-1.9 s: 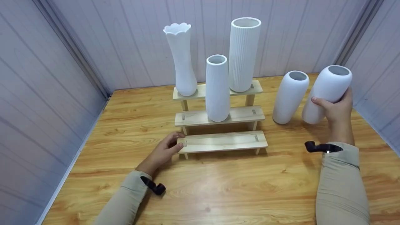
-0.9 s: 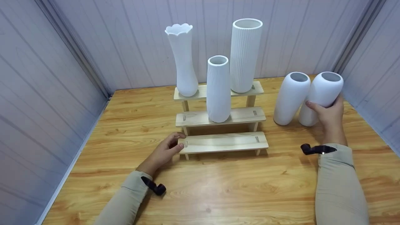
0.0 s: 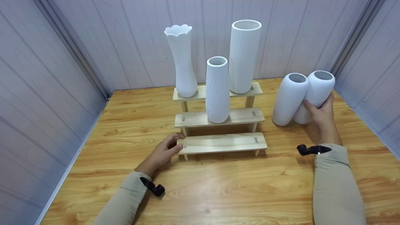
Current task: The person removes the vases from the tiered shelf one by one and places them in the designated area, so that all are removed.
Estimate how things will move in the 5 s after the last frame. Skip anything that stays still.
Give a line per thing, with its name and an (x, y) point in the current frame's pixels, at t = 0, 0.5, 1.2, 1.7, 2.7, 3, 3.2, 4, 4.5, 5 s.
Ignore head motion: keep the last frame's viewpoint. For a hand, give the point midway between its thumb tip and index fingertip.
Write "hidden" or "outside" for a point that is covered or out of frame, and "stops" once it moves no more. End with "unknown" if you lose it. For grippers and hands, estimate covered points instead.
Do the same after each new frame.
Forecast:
right hand: (312, 92) (323, 84) (330, 68) (282, 75) (230, 96) (222, 98) (218, 98) (215, 100) (216, 101) (219, 100)

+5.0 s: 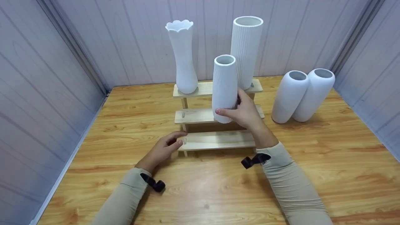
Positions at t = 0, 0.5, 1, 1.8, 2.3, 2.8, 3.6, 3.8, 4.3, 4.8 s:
tapered textured white vase: (225, 89) (232, 85) (245, 81) (280, 78) (313, 71) (336, 69) (356, 74) (359, 76) (360, 79) (359, 84)
right hand: (220, 97) (227, 94) (241, 92) (273, 88) (300, 80) (321, 80) (341, 83) (344, 84) (345, 87) (344, 91)

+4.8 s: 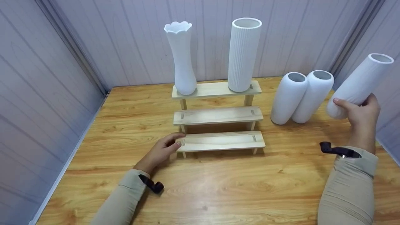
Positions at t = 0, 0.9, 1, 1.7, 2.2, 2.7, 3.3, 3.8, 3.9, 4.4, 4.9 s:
tapered textured white vase: (359, 86) (347, 95) (346, 96) (338, 100) (336, 98) (336, 95) stops
right hand: (343, 93) (333, 100) (333, 100) (326, 103) (325, 102) (330, 97) (330, 94) (345, 83) (344, 80) (329, 70) (286, 73)

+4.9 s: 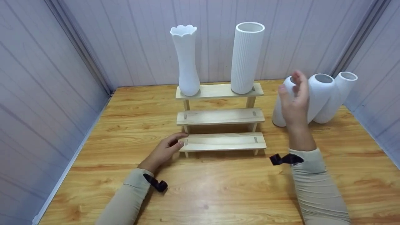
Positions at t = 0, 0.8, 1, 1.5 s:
right hand: (287, 76) (231, 80) (220, 77) (205, 71)

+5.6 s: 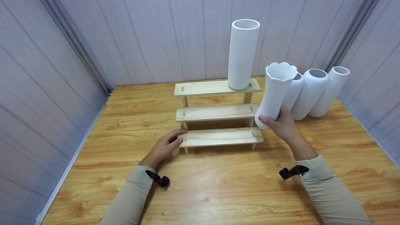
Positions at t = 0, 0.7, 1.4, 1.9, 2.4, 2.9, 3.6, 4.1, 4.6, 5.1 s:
white vase with scalloped rim: (274, 96) (285, 103) (289, 109) (291, 110) stops
right hand: (262, 108) (273, 113) (278, 115) (279, 117) (279, 117) (279, 117) (279, 118) (279, 118) (283, 115) (291, 108)

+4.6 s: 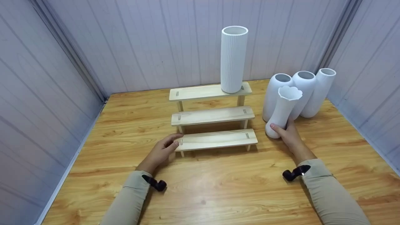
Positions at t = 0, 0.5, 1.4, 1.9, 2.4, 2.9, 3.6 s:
right hand: (276, 117) (283, 109) (289, 90) (285, 88) (284, 89) (284, 85) (285, 66)

